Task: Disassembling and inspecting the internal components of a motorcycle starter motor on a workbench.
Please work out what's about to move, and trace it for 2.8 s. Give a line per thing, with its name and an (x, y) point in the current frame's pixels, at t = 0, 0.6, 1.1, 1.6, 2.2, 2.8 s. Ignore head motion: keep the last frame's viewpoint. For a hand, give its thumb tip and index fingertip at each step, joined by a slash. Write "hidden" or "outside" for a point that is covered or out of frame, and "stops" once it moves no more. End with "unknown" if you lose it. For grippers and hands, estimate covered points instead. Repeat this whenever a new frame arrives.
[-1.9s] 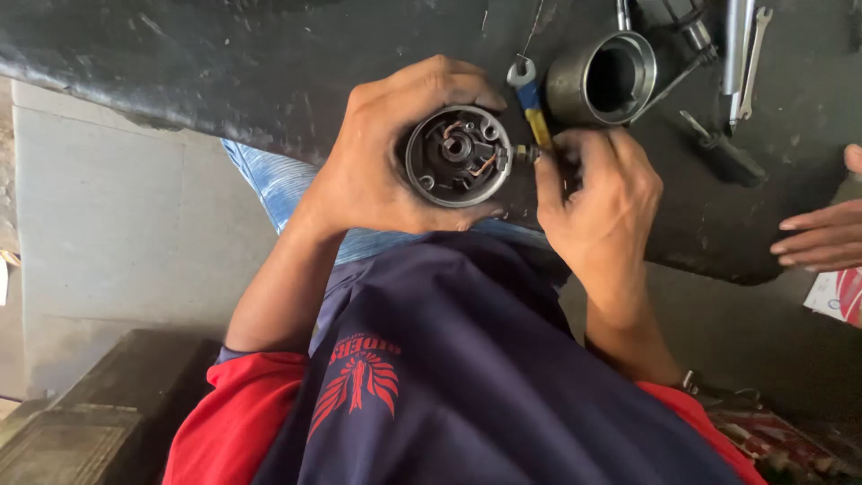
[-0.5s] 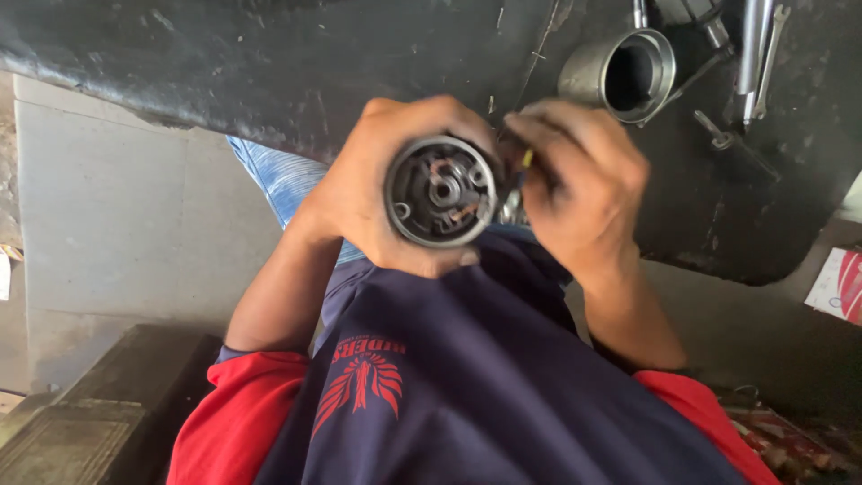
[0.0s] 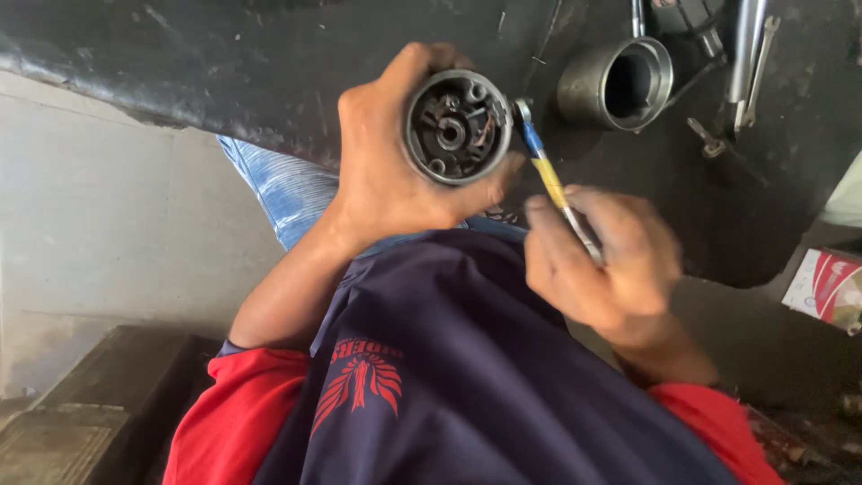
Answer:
round starter motor end cap with brushes: (457, 128) (427, 115) (451, 163) (449, 142) (454, 156) (417, 125)
wrench with blue and yellow tape: (551, 179) (520, 164) (543, 169) (535, 177) (538, 185) (556, 208)
left hand: (514, 152)/(465, 75) (483, 166)/(450, 76) (517, 184)/(463, 99) (511, 200)/(457, 90) (513, 188)/(469, 96) (478, 126)/(408, 33)
right hand: (553, 197)/(540, 195) (479, 277)/(466, 263) (560, 195)/(544, 169) (549, 214)/(524, 203) (539, 206)/(521, 193) (556, 220)/(560, 202)

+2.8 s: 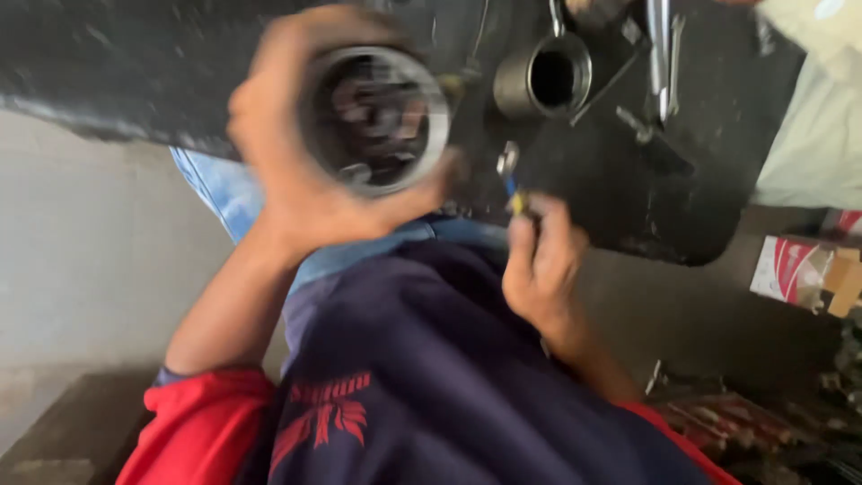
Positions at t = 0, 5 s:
round starter motor end cap with brushes: (373, 121) (415, 132)
wrench with blue and yellow tape: (517, 202) (484, 167)
left hand: (429, 120)/(356, 38) (452, 150)/(373, 82)

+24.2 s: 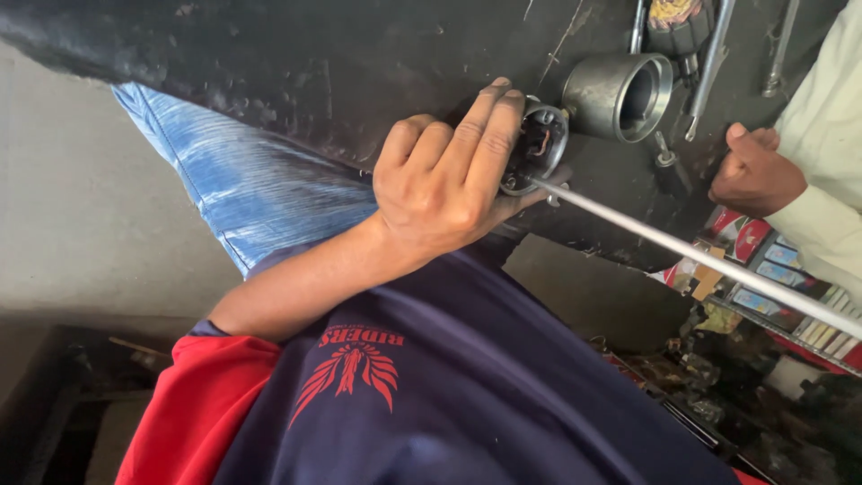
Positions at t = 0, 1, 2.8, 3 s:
long steel screwdriver: (714, 263) (725, 233) (700, 248) (697, 279)
right hand: (807, 153)/(844, 147) (755, 131)/(777, 137) (858, 341)/(848, 328) (828, 359)/(791, 361)

